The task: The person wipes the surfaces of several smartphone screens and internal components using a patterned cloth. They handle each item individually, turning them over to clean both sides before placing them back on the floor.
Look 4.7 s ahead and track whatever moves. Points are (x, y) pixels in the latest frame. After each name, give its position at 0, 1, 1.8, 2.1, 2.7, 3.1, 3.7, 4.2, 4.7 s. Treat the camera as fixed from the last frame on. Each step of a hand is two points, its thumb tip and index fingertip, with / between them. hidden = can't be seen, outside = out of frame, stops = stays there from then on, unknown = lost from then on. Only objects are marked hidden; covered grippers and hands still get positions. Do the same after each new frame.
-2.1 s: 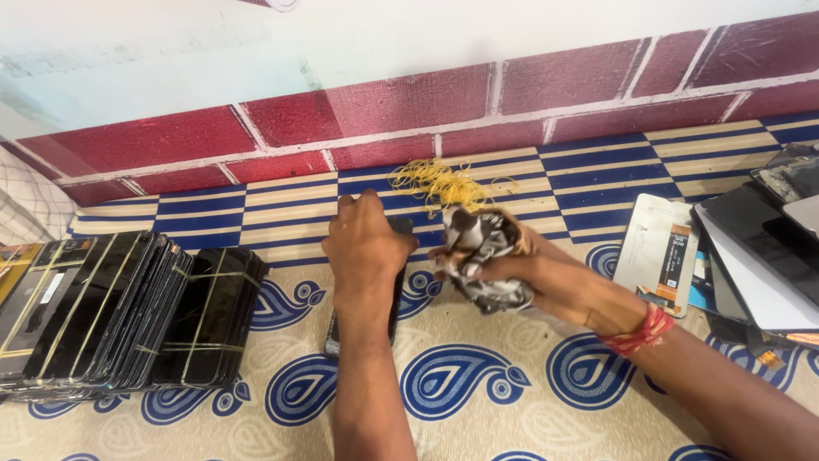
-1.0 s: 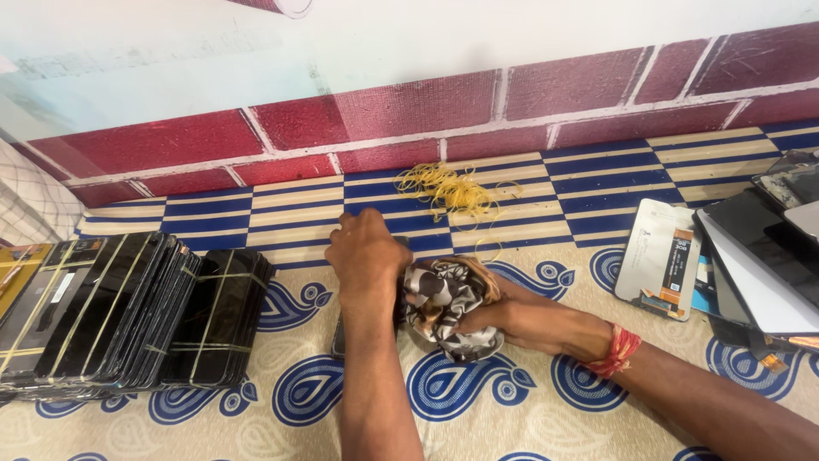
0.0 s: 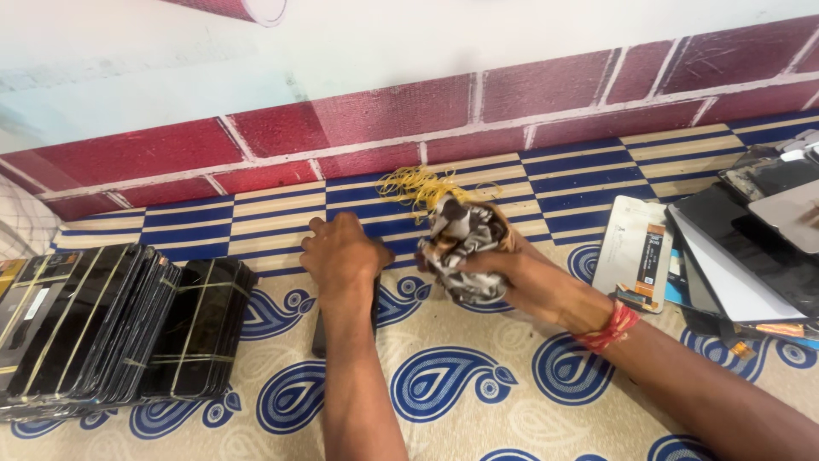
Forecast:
patterned cloth: (466, 251) (612, 165) (645, 132) (636, 132) (682, 111) (684, 113) (501, 221) (503, 216) (569, 150)
silver-backed phone screen: (633, 255) (637, 261) (622, 243) (613, 251) (610, 240) (556, 210) (469, 175) (480, 175) (535, 207)
left hand: (386, 260)/(357, 237) (610, 310)/(624, 264) (594, 306)/(591, 199) (588, 240)/(580, 213) (589, 219)/(621, 229) (522, 187)/(585, 204) (433, 169)/(477, 154) (448, 172)/(492, 160) (507, 175)/(554, 180)
right hand: (461, 269)/(450, 214) (618, 192)/(644, 150) (615, 156)/(628, 113) (602, 163)/(619, 115) (629, 127)/(660, 98) (649, 139)/(721, 86) (512, 271)/(490, 180) (511, 243)/(495, 182) (554, 174)/(585, 117)

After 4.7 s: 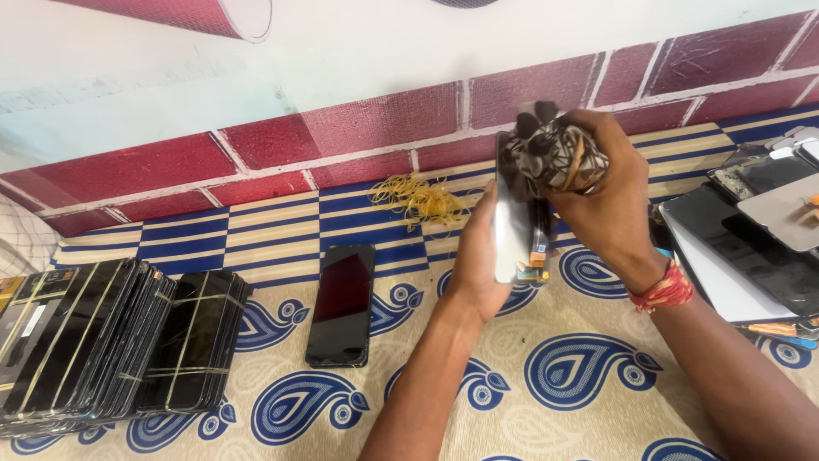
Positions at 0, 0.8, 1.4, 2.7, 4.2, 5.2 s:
patterned cloth: (553, 154) (570, 140) (513, 204) (559, 151) (599, 124) (583, 135)
silver-backed phone screen: (520, 211) (522, 213) (471, 192) (498, 203) (522, 213) (513, 212)
left hand: (494, 180)/(541, 184) (496, 183)/(543, 196) (442, 173)/(488, 160) (444, 173)/(506, 171) (490, 180)/(544, 191) (540, 202)/(497, 174)
right hand: (540, 178)/(567, 122) (548, 164)/(581, 109) (514, 228)/(511, 164) (538, 181)/(562, 126) (557, 145)/(596, 112) (560, 150)/(565, 114)

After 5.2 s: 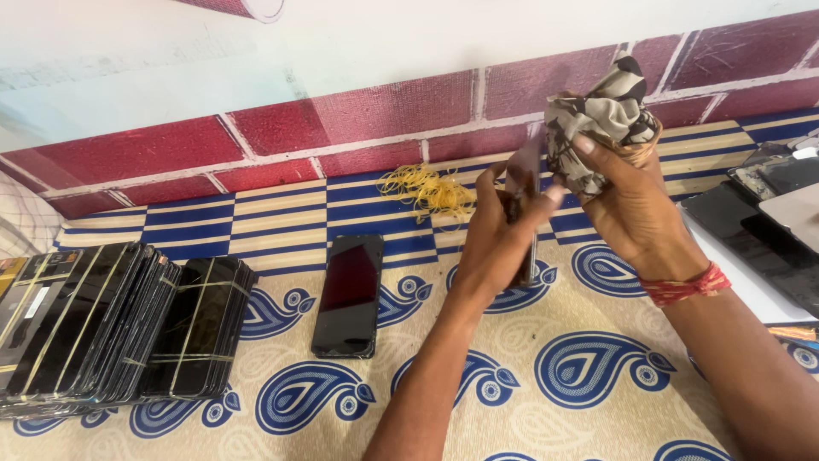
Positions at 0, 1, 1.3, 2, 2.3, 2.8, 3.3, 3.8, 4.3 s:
patterned cloth: (601, 128) (510, 179) (487, 230) (546, 172) (583, 139) (519, 197) (498, 243) stops
silver-backed phone screen: (526, 205) (493, 230) (468, 172) (507, 228) (516, 218) (485, 193) (474, 185) (479, 181) (484, 175)
left hand: (556, 195)/(510, 167) (465, 167)/(510, 167) (433, 168)/(482, 172) (489, 174)/(535, 183) (502, 171)/(550, 178) (455, 163)/(490, 159) (436, 166)/(477, 151) (436, 171)/(481, 157) (444, 190)/(478, 167)
right hand: (577, 143)/(583, 106) (497, 239)/(523, 148) (487, 279)/(479, 204) (537, 204)/(558, 145) (562, 160)/(603, 122) (517, 229)/(519, 174) (505, 272)/(491, 221) (515, 273)/(495, 220) (516, 279)/(482, 185)

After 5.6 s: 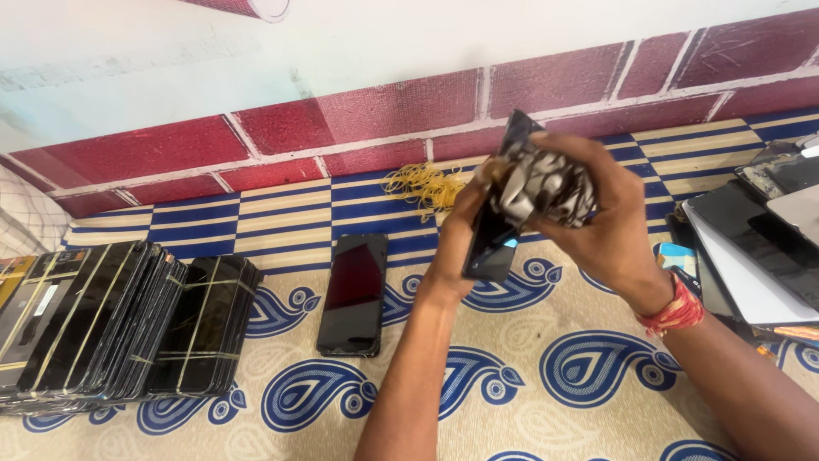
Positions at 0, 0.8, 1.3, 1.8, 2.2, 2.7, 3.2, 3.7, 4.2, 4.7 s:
patterned cloth: (540, 187) (548, 181) (519, 225) (617, 139) (576, 163) (505, 243) (579, 158) (565, 169) (504, 243) (541, 192)
silver-backed phone screen: (496, 205) (499, 195) (499, 177) (531, 215) (509, 205) (470, 180) (520, 222) (508, 204) (460, 180) (494, 207)
left hand: (477, 177)/(517, 169) (486, 169)/(522, 137) (465, 171)/(512, 146) (527, 188)/(569, 176) (504, 179)/(535, 140) (452, 164)/(481, 144) (513, 180)/(552, 182) (504, 177)/(519, 137) (439, 158)/(463, 134) (478, 168)/(521, 165)
right hand: (517, 217)/(541, 141) (528, 211)/(534, 165) (510, 254)/(503, 204) (586, 153)/(610, 136) (555, 186)/(574, 141) (505, 273)/(489, 219) (554, 178)/(582, 135) (544, 193)/(558, 154) (504, 273)/(487, 221) (523, 212)/(535, 165)

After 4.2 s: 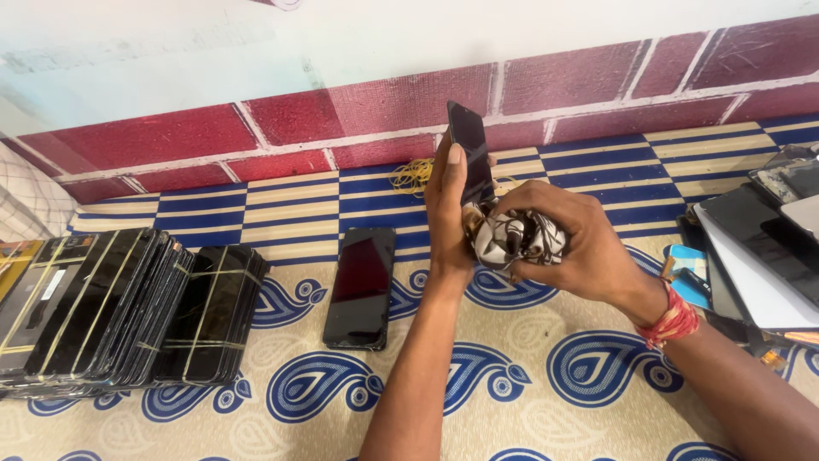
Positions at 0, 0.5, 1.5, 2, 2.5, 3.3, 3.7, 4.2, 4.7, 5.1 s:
patterned cloth: (514, 238) (554, 187) (574, 172) (569, 174) (561, 179) (527, 206) (523, 207) stops
silver-backed phone screen: (471, 173) (505, 201) (509, 186) (507, 187) (495, 186) (458, 236) (396, 240) (361, 276) (359, 277) (360, 284)
left hand: (451, 149)/(475, 126) (491, 161)/(534, 159) (497, 156)/(502, 123) (493, 162)/(476, 134) (521, 210)/(478, 124) (489, 260)/(458, 142) (428, 249)/(397, 162) (394, 253)/(373, 210) (385, 249)/(367, 219) (384, 248)/(363, 222)
right hand: (513, 269)/(497, 216) (535, 208)/(549, 159) (558, 177)/(554, 157) (557, 179)/(551, 162) (561, 174)/(540, 173) (528, 200)/(501, 195) (520, 201)/(493, 194) (517, 204)/(501, 200) stops

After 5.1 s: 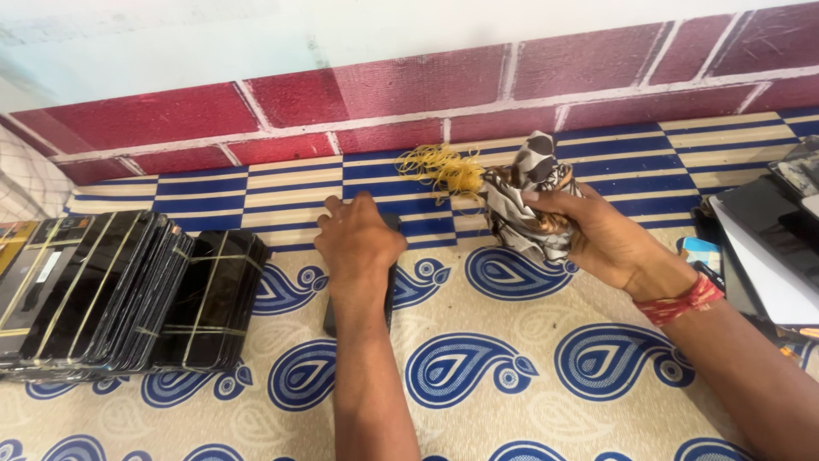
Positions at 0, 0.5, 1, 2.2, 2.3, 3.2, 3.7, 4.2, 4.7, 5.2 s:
patterned cloth: (530, 201) (538, 189) (583, 164) (700, 174) (703, 173) (711, 171) (700, 168) (688, 126) (667, 120) (701, 101)
blue-backed phone screen: (701, 257) (701, 257) (701, 257) (701, 257) (701, 257) (715, 275) (672, 250) (629, 212) (609, 189) (624, 181)
left hand: (389, 238)/(367, 211) (414, 217)/(383, 180) (529, 186)/(534, 182) (691, 303)/(683, 214) (696, 302)/(686, 211) (699, 308)/(704, 229) (631, 264)/(637, 197) (619, 226)/(598, 132) (632, 176)/(597, 117) (661, 200)/(616, 103)
right hand: (530, 195)/(513, 187) (538, 183)/(520, 179) (572, 171)/(571, 152) (684, 188)/(683, 159) (688, 185)/(692, 154) (699, 182)/(702, 179) (687, 177)/(686, 163) (676, 139)/(662, 114) (652, 142)/(646, 100) (693, 104)/(675, 73)

